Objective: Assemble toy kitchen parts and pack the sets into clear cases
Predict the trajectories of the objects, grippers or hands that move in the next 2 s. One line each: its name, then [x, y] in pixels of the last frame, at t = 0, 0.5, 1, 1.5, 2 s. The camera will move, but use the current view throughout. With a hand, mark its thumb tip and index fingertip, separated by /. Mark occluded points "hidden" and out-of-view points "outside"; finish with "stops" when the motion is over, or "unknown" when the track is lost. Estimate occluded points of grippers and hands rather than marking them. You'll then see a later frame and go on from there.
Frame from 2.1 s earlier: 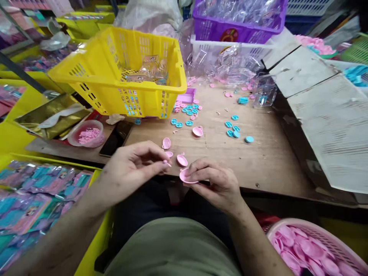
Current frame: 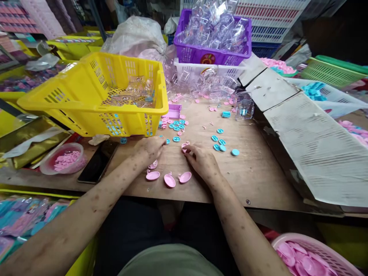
pink oval toy shell: [186, 147] [179, 181] [177, 224] [178, 245] [188, 213]
left hand: [160, 146]/[164, 148] [175, 173]/[173, 168] [171, 196]/[180, 192] [171, 210]/[188, 215] [167, 184]/[173, 169]
right hand: [185, 152]/[181, 148] [182, 184]/[181, 183] [182, 214]/[179, 214] [183, 226]/[181, 226] [189, 204]/[188, 204]

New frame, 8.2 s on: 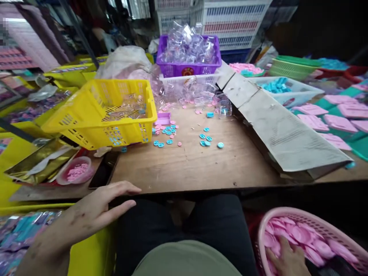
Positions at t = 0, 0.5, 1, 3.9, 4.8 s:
handful of pink toy shells: hidden hidden [238, 168] [177, 153] [177, 153]
left hand: [133, 202]/[140, 196] [133, 199]/[138, 192] [189, 174]/[192, 155] [80, 167]/[85, 162] [80, 178]/[80, 176]

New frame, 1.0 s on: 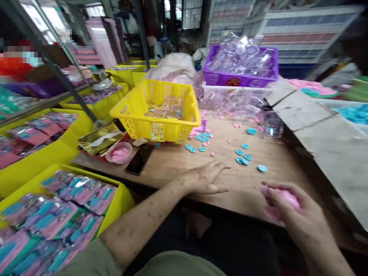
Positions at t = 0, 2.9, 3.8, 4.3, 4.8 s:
handful of pink toy shells: [285, 200] [209, 162] stops
pink oval toy shell: hidden [213, 181] [207, 184] [207, 183] [205, 187]
left hand: [220, 188]/[228, 169] [123, 150]/[126, 147] [117, 159]/[117, 158] [132, 144]/[129, 146] [199, 179]/[202, 178]
right hand: [263, 186]/[265, 187] [211, 188]/[207, 182] [204, 187]/[203, 186] [205, 187]/[205, 187] [205, 191]/[203, 190]

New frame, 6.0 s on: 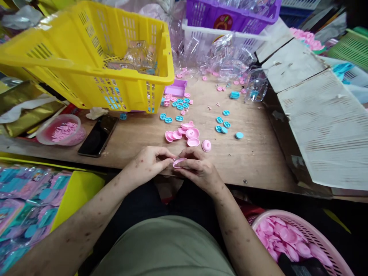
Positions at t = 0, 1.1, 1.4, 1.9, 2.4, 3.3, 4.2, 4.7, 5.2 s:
pink oval toy shell: hidden [194, 147] [188, 160] [182, 177] [186, 179] [189, 175] [180, 171] [174, 174] [176, 159]
small pink plastic peg: hidden hidden [76, 115] [173, 168] [176, 173] [184, 167] [172, 165] [168, 168] [171, 153]
left hand: [174, 160]/[178, 161] [65, 123]/[57, 125] [79, 115]/[75, 113] [178, 169]/[174, 165] [182, 173]/[177, 165] [191, 171]/[184, 168] [177, 166]/[170, 160] [168, 174]/[176, 158] [153, 155]/[150, 152]
right hand: [177, 168]/[175, 166] [193, 151]/[191, 146] [187, 163]/[185, 162] [181, 182]/[178, 181] [184, 185]/[181, 183] [187, 181]/[185, 179] [177, 180]/[175, 177] [173, 183]/[168, 178] [172, 163]/[168, 161]

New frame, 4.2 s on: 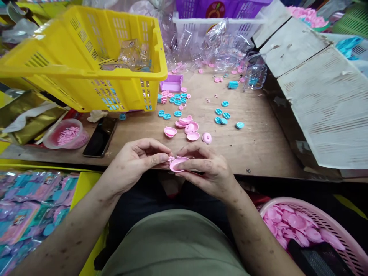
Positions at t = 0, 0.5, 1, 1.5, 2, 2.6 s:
pink oval toy shell: [179, 164] [174, 167] [175, 153] [168, 131] stops
pink oval toy shell: hidden hidden hidden hidden [177, 125] [179, 174]
small pink plastic peg: [171, 159] [168, 162] [170, 148] hidden hidden hidden
left hand: [175, 159]/[169, 154] [168, 168]/[176, 153] [152, 151]/[150, 149] [131, 139]/[127, 136] [132, 136]/[128, 133] [164, 171]/[162, 168]
right hand: [177, 173]/[174, 170] [174, 176]/[168, 171] [172, 158]/[169, 157] [174, 135]/[170, 135] [180, 130]/[179, 130] [173, 184]/[173, 182]

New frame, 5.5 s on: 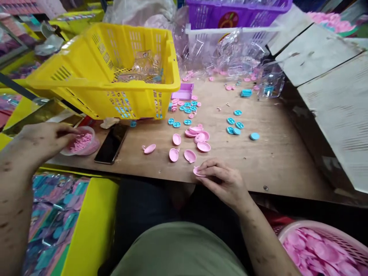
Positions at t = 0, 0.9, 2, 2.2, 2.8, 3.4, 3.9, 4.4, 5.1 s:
pink oval toy shell: [200, 172] [201, 180] [155, 150] stops
pink oval toy shell: hidden hidden [204, 148] [211, 146] [203, 159] [189, 176] [189, 177] [191, 178] [185, 161]
left hand: [81, 133]/[76, 135] [196, 176]/[193, 172] [132, 141]/[133, 137] [82, 139]/[88, 137] unknown
right hand: [197, 176]/[196, 176] [198, 189]/[201, 187] [206, 155]/[201, 150] [209, 153]/[206, 148] [204, 164]/[199, 160] [191, 182]/[187, 182] [192, 185]/[188, 185] [193, 184]/[190, 183] [204, 145]/[202, 138]

